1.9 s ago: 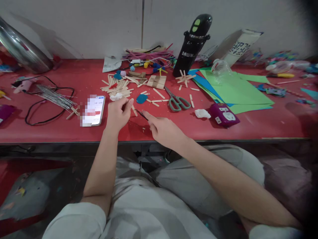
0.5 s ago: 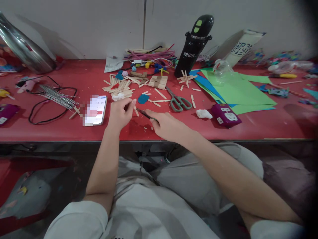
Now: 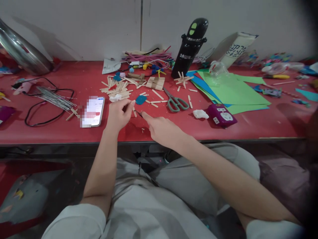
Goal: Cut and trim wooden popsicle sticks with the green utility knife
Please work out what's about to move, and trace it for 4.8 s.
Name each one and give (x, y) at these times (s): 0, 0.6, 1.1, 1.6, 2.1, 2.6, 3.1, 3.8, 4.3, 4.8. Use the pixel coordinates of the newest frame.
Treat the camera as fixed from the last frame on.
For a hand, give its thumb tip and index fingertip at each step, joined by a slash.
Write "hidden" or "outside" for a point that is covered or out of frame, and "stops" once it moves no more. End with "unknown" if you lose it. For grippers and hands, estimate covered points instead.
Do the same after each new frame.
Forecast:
green utility knife: (142, 116) (145, 118) (145, 119) (148, 115) (148, 116) (146, 120) (146, 120) (144, 120) (142, 118) (143, 117)
left hand: (134, 102)/(130, 112) (134, 101)/(129, 111) (128, 101)/(123, 111) (126, 96)/(123, 110) (127, 98)/(123, 110) (127, 99)/(122, 111) (129, 100)/(122, 111) (133, 101)/(126, 111) (132, 100)/(125, 111) (137, 101)/(130, 113)

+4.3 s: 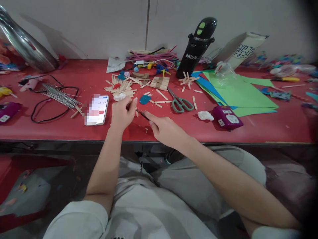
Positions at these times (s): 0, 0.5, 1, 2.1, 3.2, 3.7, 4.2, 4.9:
left hand: (136, 100)/(129, 110) (142, 101)/(134, 113) (142, 101)/(134, 113) (137, 100)/(129, 111) (133, 99)/(127, 110) (129, 95)/(125, 108) (130, 95)/(126, 108) (132, 97)/(125, 109)
right hand: (152, 123)/(143, 112) (154, 122)/(144, 113) (154, 123)/(144, 114) (151, 124)/(142, 113) (151, 124)/(143, 112) (153, 121)/(148, 108) (152, 123)/(146, 110) (152, 125)/(144, 113)

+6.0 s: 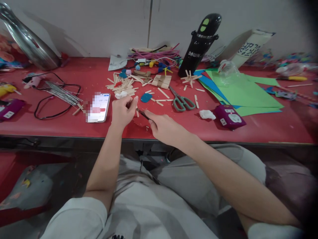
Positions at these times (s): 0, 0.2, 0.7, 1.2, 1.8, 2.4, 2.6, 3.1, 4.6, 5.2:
green utility knife: (146, 116) (146, 116) (143, 115) (142, 114) (144, 115) (145, 115) (143, 116) (158, 105) (174, 92) (172, 93)
wooden popsicle stick: (137, 112) (138, 112) (138, 112) (137, 111) (138, 111) (137, 111) (133, 109) (136, 105) (150, 108) (150, 109)
left hand: (138, 98)/(128, 110) (139, 99)/(130, 110) (140, 99)/(131, 111) (136, 97)/(128, 109) (139, 97)/(130, 109) (137, 98)/(130, 108) (130, 97)/(123, 109) (129, 91)/(125, 107) (146, 108)/(146, 110) (147, 109)/(141, 116)
right hand: (152, 123)/(143, 114) (152, 123)/(144, 114) (155, 127)/(146, 113) (153, 128)/(144, 113) (152, 124)/(145, 111) (151, 122)/(144, 111) (149, 123)/(142, 111) (149, 113)/(152, 116) (157, 106)/(166, 105) (156, 107)/(165, 106)

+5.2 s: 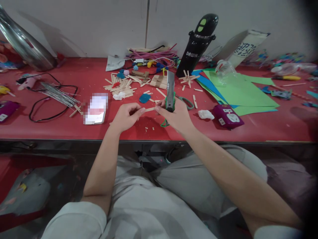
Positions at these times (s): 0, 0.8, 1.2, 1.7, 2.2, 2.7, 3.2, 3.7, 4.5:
green utility knife: (170, 94) (168, 94) (162, 105) (155, 115) stops
wooden popsicle stick: (149, 110) (148, 111) (141, 107) stops
left hand: (146, 110)/(140, 117) (148, 109)/(138, 120) (135, 107)/(133, 113) (137, 108)/(138, 111) (138, 109)/(141, 108) (138, 110)/(142, 109) stops
right hand: (155, 108)/(163, 107) (152, 107)/(161, 105) (158, 111)/(158, 110) (158, 118)/(148, 107) stops

